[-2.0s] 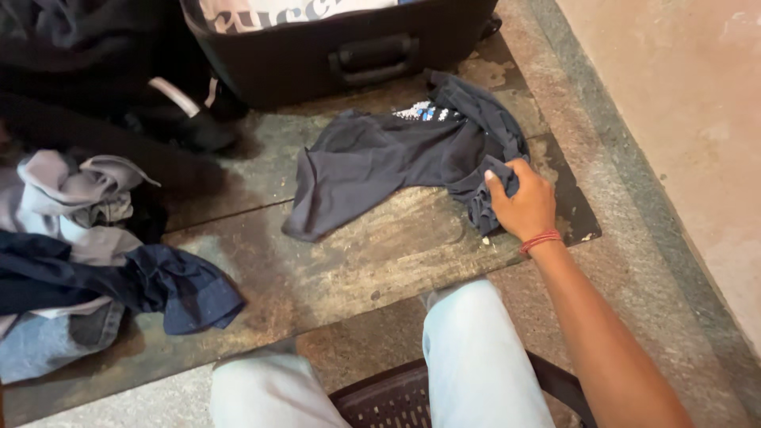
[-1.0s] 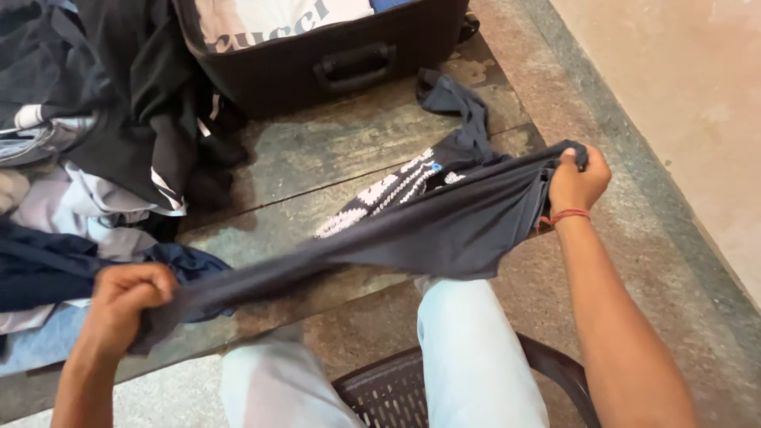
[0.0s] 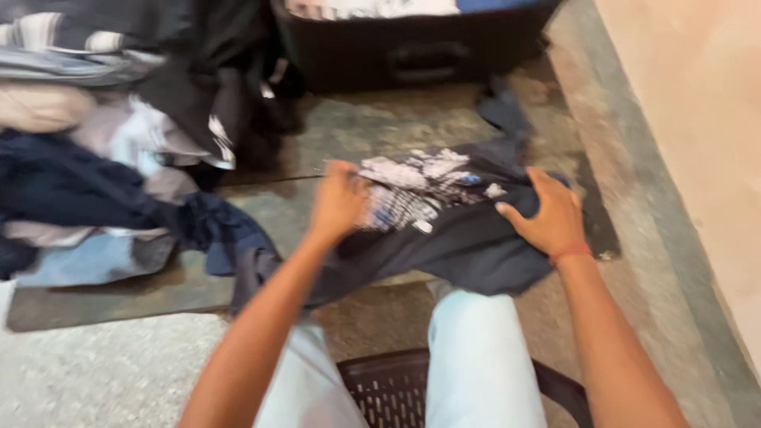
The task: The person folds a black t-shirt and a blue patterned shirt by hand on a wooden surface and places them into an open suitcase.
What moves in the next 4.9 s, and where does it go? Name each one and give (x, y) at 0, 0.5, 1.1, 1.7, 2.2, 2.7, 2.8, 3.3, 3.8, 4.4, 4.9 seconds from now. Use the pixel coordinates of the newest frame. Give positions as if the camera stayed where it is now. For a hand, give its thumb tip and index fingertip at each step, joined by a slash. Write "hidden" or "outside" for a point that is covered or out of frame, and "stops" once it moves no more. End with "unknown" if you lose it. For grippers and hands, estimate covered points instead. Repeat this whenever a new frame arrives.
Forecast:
black t-shirt with white and blue logo: (428, 226) (394, 227) (401, 225) (378, 229) (379, 219) (376, 207) (383, 201) (381, 95) (379, 115) (414, 250) (373, 127)
left hand: (360, 182)/(352, 172) (236, 207)/(228, 189) (381, 330)/(404, 298) (213, 237)/(203, 225) (329, 316)/(303, 283) (261, 197)/(231, 207) (262, 182)/(240, 199) outside (189, 30)/(146, 25) (356, 239)/(376, 208) (286, 142)/(303, 101)
right hand: (502, 207)/(531, 169) (528, 194)/(531, 175) (406, 249)/(410, 231) (455, 269)/(462, 232) (538, 238)/(537, 232) (562, 174)/(557, 169) (552, 168)/(539, 172) (595, 51)/(563, 40) (660, 42)/(617, 58) (490, 228)/(479, 217) (516, 138)/(493, 118)

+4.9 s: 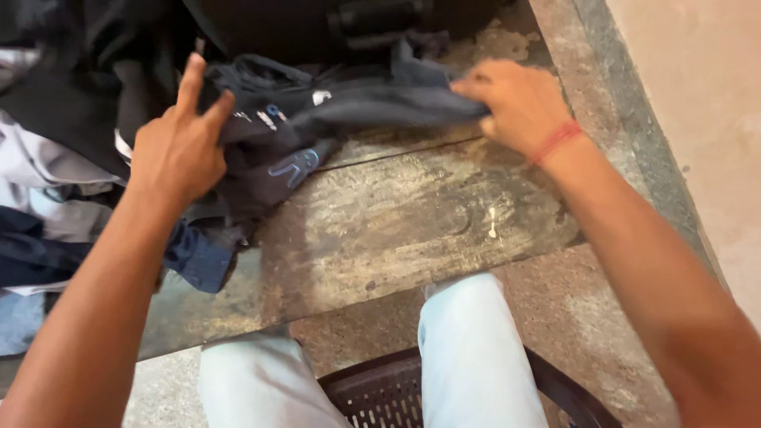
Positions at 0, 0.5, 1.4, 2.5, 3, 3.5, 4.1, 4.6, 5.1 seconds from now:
black t-shirt with white and blue logo: (315, 119) (381, 205) (355, 209) (365, 200) (370, 198) (370, 198) (370, 198) (370, 198) (393, 205)
left hand: (210, 147)/(221, 94) (313, 350)/(295, 326) (234, 218)/(192, 161) (241, 212)/(192, 158) (224, 209)/(196, 160) (239, 212)/(195, 160) (242, 208)/(197, 156) (243, 206)/(201, 160) (280, 101)/(264, 80)
right hand: (488, 116)/(460, 94) (568, 237)/(548, 199) (471, 190)/(500, 145) (484, 168)/(518, 116) (488, 167)/(522, 117) (488, 167)/(522, 117) (488, 167)/(522, 117) (496, 163)/(523, 127) (502, 165)/(524, 137)

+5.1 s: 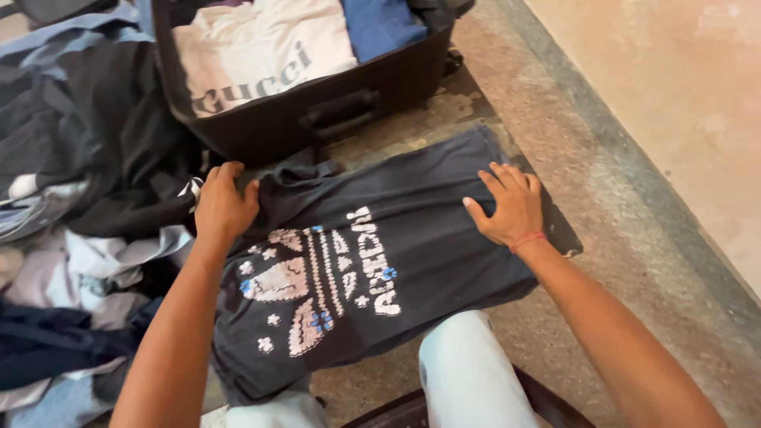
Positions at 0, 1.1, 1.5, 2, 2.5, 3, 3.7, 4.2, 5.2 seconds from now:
black t-shirt with white and blue logo: (371, 259) (369, 259) (354, 249) (359, 232) (353, 238) (346, 237) (338, 243) (344, 239) (336, 241)
left hand: (256, 185)/(240, 170) (228, 244)/(209, 233) (181, 215)/(167, 221) (219, 199)/(193, 197) (242, 229)/(218, 219) (253, 246)/(229, 225) (278, 398)/(299, 356) (306, 411)/(322, 379) (218, 349)/(218, 349)
right hand: (468, 201)/(483, 173) (462, 183)/(477, 166) (443, 151)/(460, 116) (425, 114)/(452, 76) (422, 147)/(447, 100) (437, 179)/(448, 129) (489, 292)/(478, 239) (499, 297)/(482, 240) (514, 285)/(503, 261)

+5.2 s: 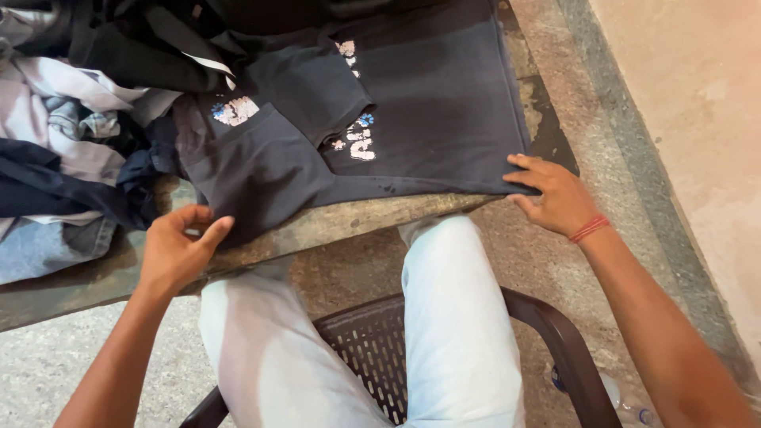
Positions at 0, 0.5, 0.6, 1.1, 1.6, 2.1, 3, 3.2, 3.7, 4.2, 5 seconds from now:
black t-shirt with white and blue logo: (351, 119) (348, 115) (347, 110) (349, 118) (353, 142) (355, 142) (373, 148) (371, 152) (362, 146) stops
black garment with white stripes: (143, 42) (143, 42) (143, 42) (143, 42) (143, 42) (143, 42) (172, 34) (173, 21) (127, 40) stops
left hand: (210, 211)/(209, 215) (187, 165)/(185, 167) (198, 175)/(186, 173) (190, 200)/(183, 198) (206, 201)/(177, 186) (230, 155)/(219, 145) (171, 39)/(173, 22) (188, 50)/(205, 21) (226, 73)/(232, 64) (197, 83)/(208, 56) (302, 189)/(277, 139)
right hand: (513, 199)/(508, 174) (514, 137)/(520, 133) (514, 146)/(521, 134) (528, 140)/(531, 133) (518, 163)/(521, 151) (522, 167)/(526, 150) (427, 58)/(416, 31) (494, 29)/(479, 3) (518, 38)/(514, 26) (505, 48)/(492, 35) (308, 38)/(312, 46)

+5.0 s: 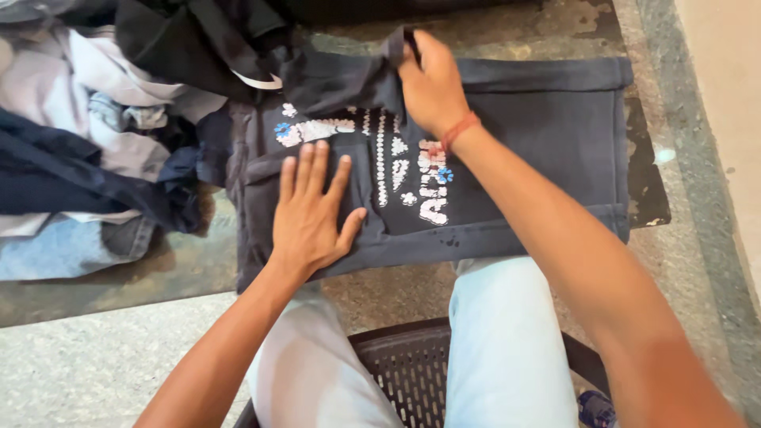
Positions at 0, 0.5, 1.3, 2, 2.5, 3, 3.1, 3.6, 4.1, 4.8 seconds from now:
black t-shirt with white and blue logo: (422, 160) (425, 165) (406, 171) (410, 177) (405, 176) (414, 138) stops
left hand: (363, 210)/(343, 155) (293, 168)/(290, 159) (257, 83)/(277, 52) (244, 73)/(257, 56) (271, 71)/(262, 44) (302, 100)/(283, 65) (343, 157)/(315, 99) (372, 218)/(347, 158) stops
right hand: (395, 49)/(396, 57) (352, 229)/(353, 188) (402, 165)/(399, 150) (609, 83)/(598, 57) (610, 57)/(619, 53) (536, 74)/(566, 37) (513, 126)/(546, 68) (493, 211)/(512, 149) (486, 220)/(509, 153) (485, 223)/(510, 157)

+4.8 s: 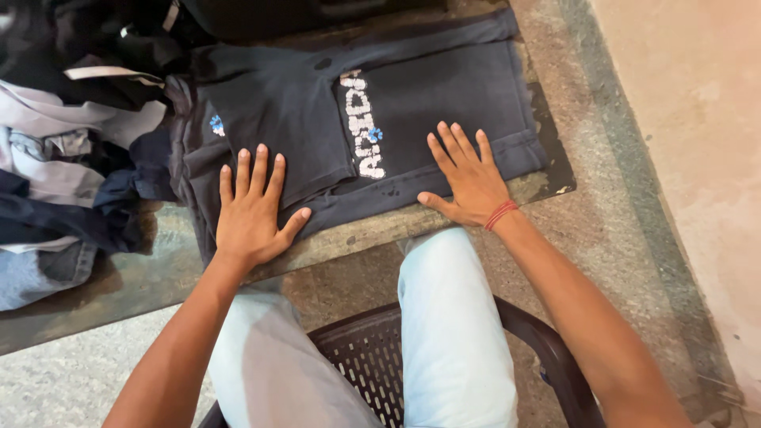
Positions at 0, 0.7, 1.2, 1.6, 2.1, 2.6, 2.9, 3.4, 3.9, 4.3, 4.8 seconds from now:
black t-shirt with white and blue logo: (353, 133) (353, 133) (353, 133) (346, 143) (353, 149) (350, 155) (345, 154) (336, 148) (325, 147) (318, 149) (319, 154)

